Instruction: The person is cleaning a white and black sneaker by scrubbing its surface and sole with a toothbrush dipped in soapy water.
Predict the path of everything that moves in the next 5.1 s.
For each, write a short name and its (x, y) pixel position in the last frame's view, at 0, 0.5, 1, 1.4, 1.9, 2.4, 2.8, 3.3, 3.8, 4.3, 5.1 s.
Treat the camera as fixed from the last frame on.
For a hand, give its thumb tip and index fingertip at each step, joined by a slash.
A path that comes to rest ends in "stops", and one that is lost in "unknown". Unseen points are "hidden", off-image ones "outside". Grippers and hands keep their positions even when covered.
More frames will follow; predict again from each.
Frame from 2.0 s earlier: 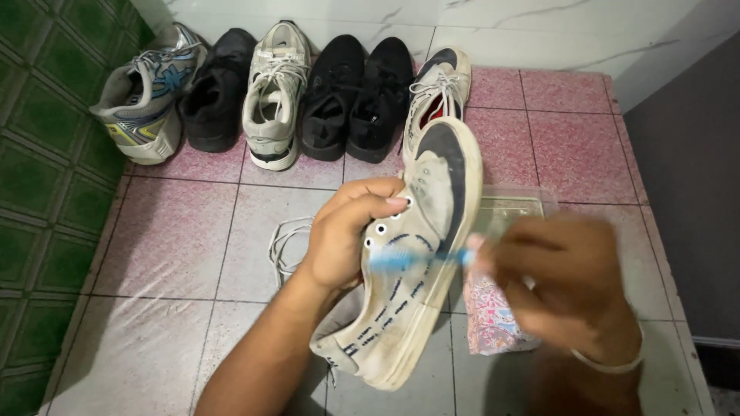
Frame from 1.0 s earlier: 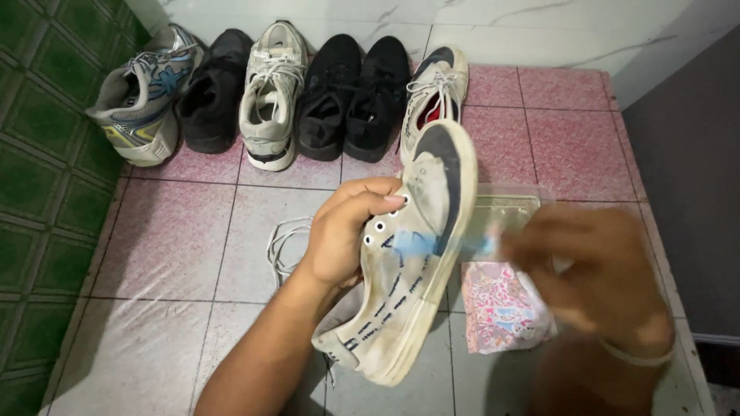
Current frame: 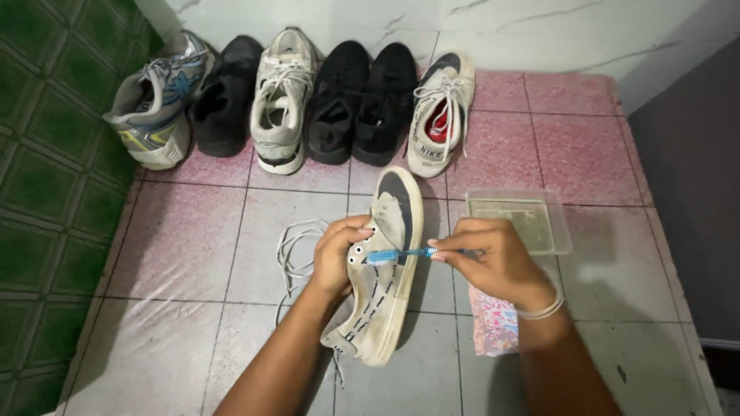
unlaced white and black sneaker: (383, 268) (391, 259) (395, 292) (391, 283) (389, 272) (388, 271) stops
blue toothbrush: (423, 252) (428, 264) (440, 284) (445, 276) (445, 268) (431, 288) (435, 279) (442, 269) (441, 272) (442, 279) (441, 284)
left hand: (362, 233)/(369, 222) (373, 227)/(376, 229) (373, 258)/(373, 272) (368, 251)/(368, 264) (364, 242)/(365, 256) (365, 246)/(365, 260) (357, 243)/(358, 257) (363, 244)/(364, 256) stops
right hand: (434, 253)/(428, 251) (437, 263)/(434, 260) (456, 281)/(449, 289) (463, 278)/(456, 286) (460, 269)/(452, 278) (446, 284)/(442, 293) (447, 277)/(453, 292) (454, 267)/(455, 285) (455, 273)/(456, 291) (456, 279)/(456, 293) (457, 283)/(451, 295)

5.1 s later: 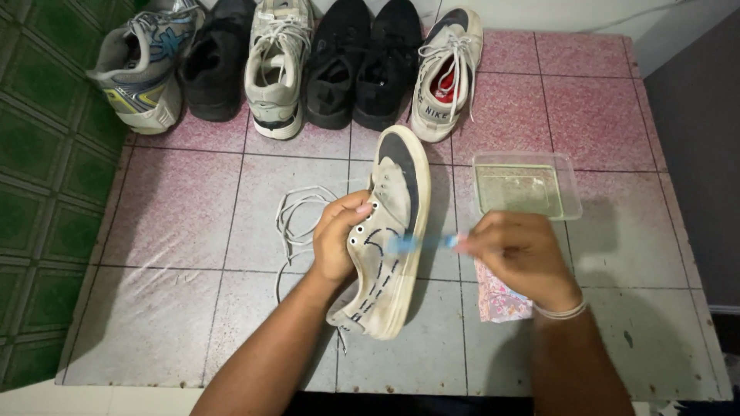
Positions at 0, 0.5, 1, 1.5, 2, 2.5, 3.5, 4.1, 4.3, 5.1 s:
blue toothbrush: (447, 242) (437, 252) (444, 265) (450, 256) (448, 265) (453, 256) (534, 200) (497, 205) (476, 215) (458, 224)
left hand: (364, 204)/(365, 214) (374, 209)/(374, 221) (358, 204)/(369, 196) (353, 200)/(365, 188) (352, 207)/(367, 196) (355, 208)/(370, 197) (359, 209)/(374, 198) (358, 204)/(367, 190) stops
right hand: (465, 240)/(458, 252) (457, 250)/(451, 261) (460, 262)/(458, 270) (466, 257)/(465, 267) (465, 262)/(465, 271) (468, 256)/(468, 268) (547, 207)/(550, 203) (507, 216)/(512, 207) (478, 222)/(486, 221) (464, 227)/(468, 245)

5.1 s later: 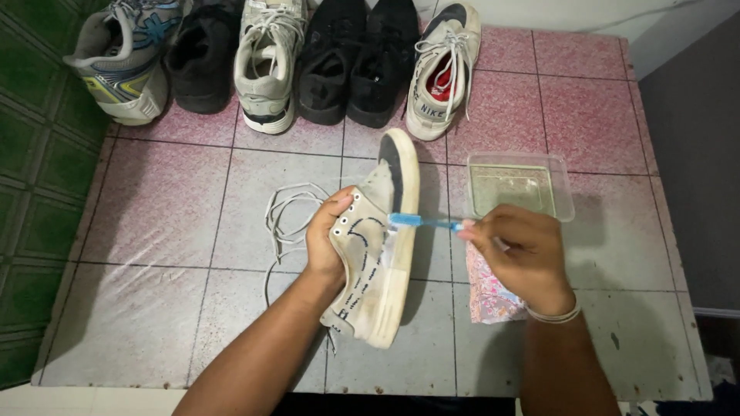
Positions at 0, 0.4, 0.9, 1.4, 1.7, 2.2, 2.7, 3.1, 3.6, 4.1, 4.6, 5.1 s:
blue toothbrush: (452, 225) (443, 259) (445, 246) (443, 245) (453, 228) (448, 239) (447, 236) (453, 245) (459, 240) (458, 251) (449, 253) (445, 258)
right hand: (459, 229)/(462, 246) (452, 259)/(455, 270) (459, 245)/(472, 267) (458, 243)/(461, 260) (463, 224)/(470, 246) (459, 240)/(467, 257) (458, 234)/(462, 255) (458, 249)/(474, 268) (476, 235)/(486, 256) (464, 252)/(476, 268) (460, 251)/(467, 271) (452, 255)/(456, 269)

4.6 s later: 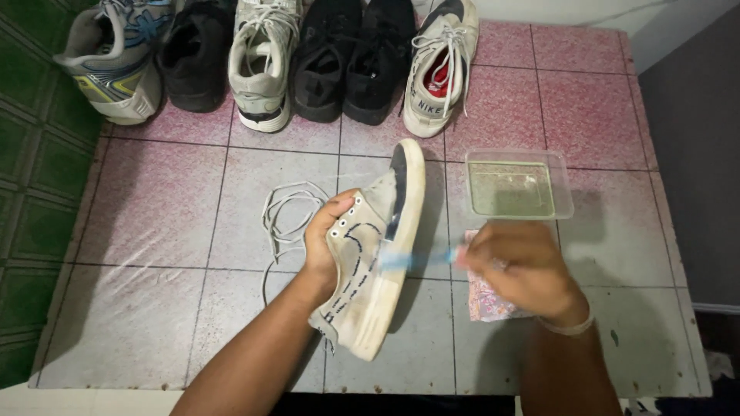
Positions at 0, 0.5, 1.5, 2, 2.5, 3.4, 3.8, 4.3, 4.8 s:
unlaced white and black sneaker: (372, 251) (378, 242) (397, 210) (408, 227) (414, 223) (401, 192) (396, 210) stops
blue toothbrush: (446, 255) (443, 261) (453, 230) (450, 175) (478, 158) (478, 200) (467, 216) (482, 200) (488, 194)
left hand: (345, 203)/(359, 189) (353, 205)/(368, 191) (368, 191)/(384, 189) (377, 207)/(394, 193) (350, 210)/(371, 179) (389, 270)/(382, 181) (387, 255)/(377, 189) (380, 249)/(374, 187) (379, 259)/(380, 190)
right hand: (457, 254)/(465, 273) (449, 258)/(454, 272) (460, 230)/(464, 230) (419, 240)/(428, 181) (436, 228)/(441, 172) (483, 217)/(486, 201) (490, 221)/(481, 235) (505, 207)/(488, 218) (510, 202)/(493, 206)

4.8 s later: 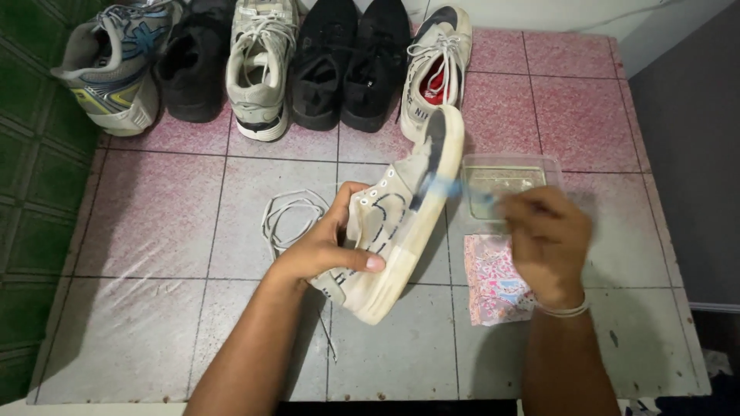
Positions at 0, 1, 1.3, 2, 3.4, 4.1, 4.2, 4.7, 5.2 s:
unlaced white and black sneaker: (397, 220) (400, 205) (397, 206) (392, 204) (443, 228) (312, 203) (326, 209) (392, 221) (396, 230)
blue toothbrush: (486, 199) (462, 205) (451, 223) (450, 222) (553, 185) (516, 206) (478, 214) (445, 261) (451, 248)
left hand: (379, 265)/(378, 196) (399, 255)/(369, 187) (398, 253)/(368, 186) (393, 248)/(363, 186) (307, 254)/(381, 201) (223, 184)/(282, 142) (247, 177)/(301, 148) (358, 206)/(410, 209) (381, 208)/(410, 190)
right hand: (508, 206)/(491, 211) (485, 213)/(469, 219) (467, 227)/(459, 241) (472, 223)/(465, 249) (528, 216)/(481, 217) (475, 250)/(464, 203) (423, 301)/(432, 215) (385, 328)/(402, 291) (463, 234)/(460, 219)

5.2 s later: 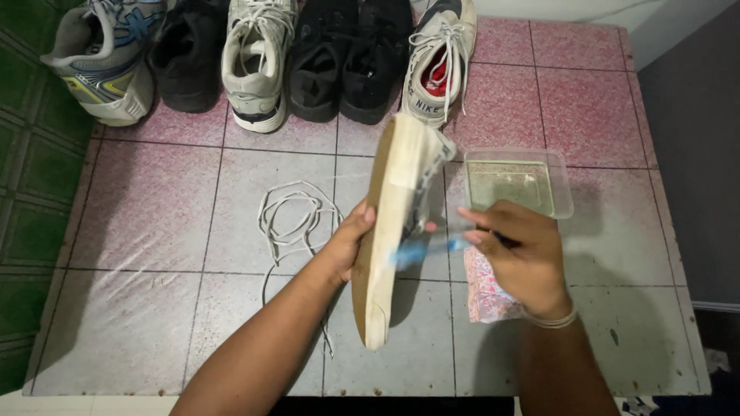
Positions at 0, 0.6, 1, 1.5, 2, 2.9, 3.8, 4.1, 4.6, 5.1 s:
blue toothbrush: (451, 245) (479, 205) (455, 261) (454, 268) (455, 263) (475, 209) (460, 239) (457, 255) (462, 238) (463, 221)
left hand: (380, 203)/(411, 184) (400, 215)/(412, 187) (396, 214)/(406, 186) stops
right hand: (465, 231)/(461, 216) (490, 213)/(494, 211) (473, 256)/(471, 259) (468, 259)/(461, 260) (462, 259)/(463, 255) (491, 214)/(489, 220) (479, 233)/(479, 247) (469, 250)/(466, 257) (484, 238)/(478, 241) (483, 225)/(472, 230)

